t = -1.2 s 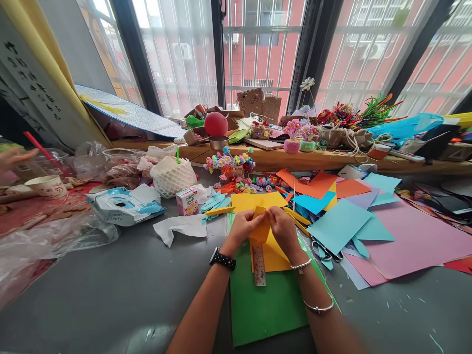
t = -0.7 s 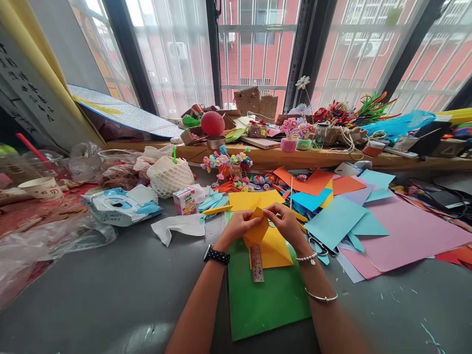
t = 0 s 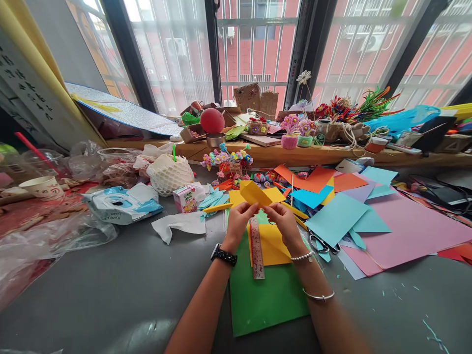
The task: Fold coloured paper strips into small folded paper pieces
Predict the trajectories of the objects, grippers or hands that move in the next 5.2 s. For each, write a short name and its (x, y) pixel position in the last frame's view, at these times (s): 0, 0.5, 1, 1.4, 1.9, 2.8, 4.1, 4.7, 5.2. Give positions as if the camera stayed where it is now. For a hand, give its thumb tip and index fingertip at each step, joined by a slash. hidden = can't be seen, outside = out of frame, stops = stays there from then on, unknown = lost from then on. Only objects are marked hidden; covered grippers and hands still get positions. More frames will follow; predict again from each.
yellow paper being folded: (255, 195) (256, 196) (260, 197) (263, 196) (262, 198) (257, 199) (260, 199) (257, 198) (259, 207)
left hand: (259, 205)/(260, 208) (257, 205)/(257, 205) (259, 205)/(257, 202) (265, 210)/(258, 202) (267, 213)/(259, 203) (264, 211)/(255, 202) (263, 212)/(253, 201) (261, 210)/(253, 200) (257, 209)/(251, 199)
right hand: (264, 207)/(266, 213) (268, 209)/(262, 202) (267, 208)/(265, 209) (268, 206)/(268, 209) (266, 206)/(267, 207) (266, 207)/(266, 211) (262, 213)/(266, 217) stops

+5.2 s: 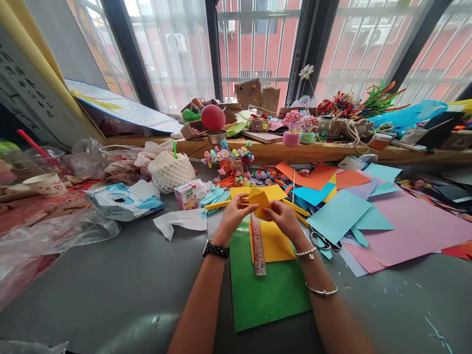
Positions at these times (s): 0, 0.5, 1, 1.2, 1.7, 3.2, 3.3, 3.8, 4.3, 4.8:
yellow paper being folded: (260, 204) (255, 209) (257, 208) (258, 208) stops
left hand: (258, 206)/(252, 196) (250, 202)/(247, 203) (251, 204)/(248, 201) (252, 204)/(248, 202) (253, 207)/(255, 204) (258, 207)/(257, 205) stops

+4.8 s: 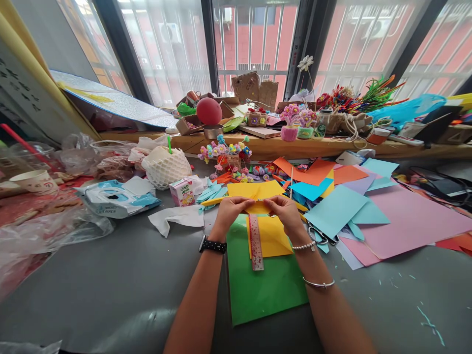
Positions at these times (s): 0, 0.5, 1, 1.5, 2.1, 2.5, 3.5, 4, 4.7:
yellow paper being folded: (257, 206) (257, 210) (258, 208) (259, 210) (251, 193) (250, 194) (257, 202) stops

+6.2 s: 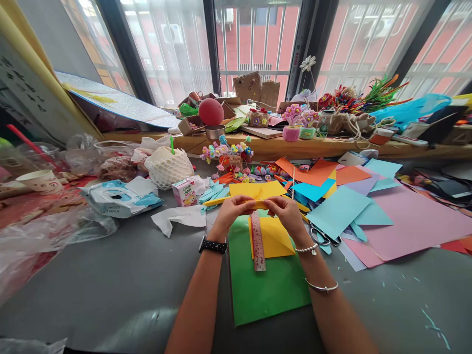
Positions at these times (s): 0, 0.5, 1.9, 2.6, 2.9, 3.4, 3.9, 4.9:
yellow paper being folded: (260, 205) (259, 207) (249, 201) (260, 197) (262, 198) (265, 201) stops
left hand: (257, 202)/(255, 201) (260, 203)/(259, 205) (252, 195)/(238, 187) (260, 203)/(256, 200) (262, 204)/(259, 201) (263, 207)/(261, 206) (257, 201)/(257, 197) (259, 201)/(258, 200)
right hand: (266, 201)/(264, 204) (263, 201)/(263, 207) (253, 206)/(256, 214) (262, 201)/(262, 208) (263, 201)/(265, 208) (270, 197)/(272, 203) (270, 199)/(268, 191) (273, 196)/(269, 197)

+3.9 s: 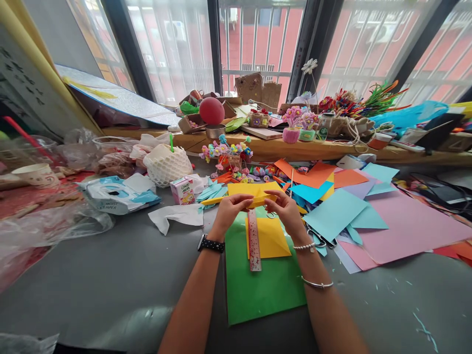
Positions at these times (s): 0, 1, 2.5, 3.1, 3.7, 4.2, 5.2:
right hand: (267, 200)/(265, 192) (270, 197)/(266, 198) (265, 200)/(265, 197) (266, 200)/(266, 201) (268, 207)/(263, 204) (264, 206)/(263, 204) (257, 208)/(254, 206)

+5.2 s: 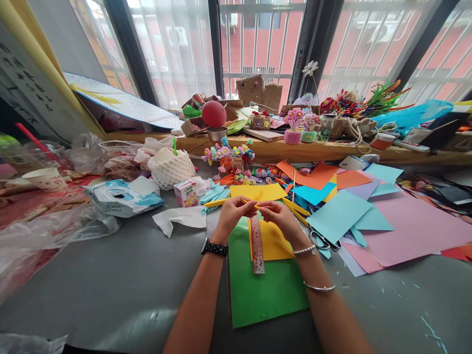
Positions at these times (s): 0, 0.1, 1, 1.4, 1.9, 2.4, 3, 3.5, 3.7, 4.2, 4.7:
yellow paper being folded: (255, 205) (255, 206) (250, 203) (248, 199) (250, 199) (256, 199) (253, 199) (259, 194) (263, 193) (252, 195) (251, 196)
light blue folded paper piece: hidden hidden hidden hidden hidden hidden hidden (244, 198) (252, 200) (257, 206) (256, 207)
narrow folded yellow strip: (216, 203) (216, 203) (216, 203) (216, 203) (216, 203) (216, 203) (224, 206) stops
left hand: (258, 203)/(255, 205) (257, 200)/(253, 206) (258, 205)/(255, 201) (254, 200)/(250, 195) (253, 198)/(252, 198) (230, 194)/(232, 193) (226, 194)/(227, 195) (250, 191)/(246, 191) (257, 198)/(249, 190) (261, 202)/(259, 199) (258, 203)/(259, 201)
right hand: (260, 210)/(256, 208) (257, 211)/(255, 210) (256, 210)/(254, 214) (256, 207)/(254, 211) (260, 208)/(258, 210) (263, 205)/(261, 210) (259, 207)/(258, 211) (264, 203)/(264, 207) (267, 202)/(265, 206) (263, 206)/(258, 205) (261, 206)/(255, 208)

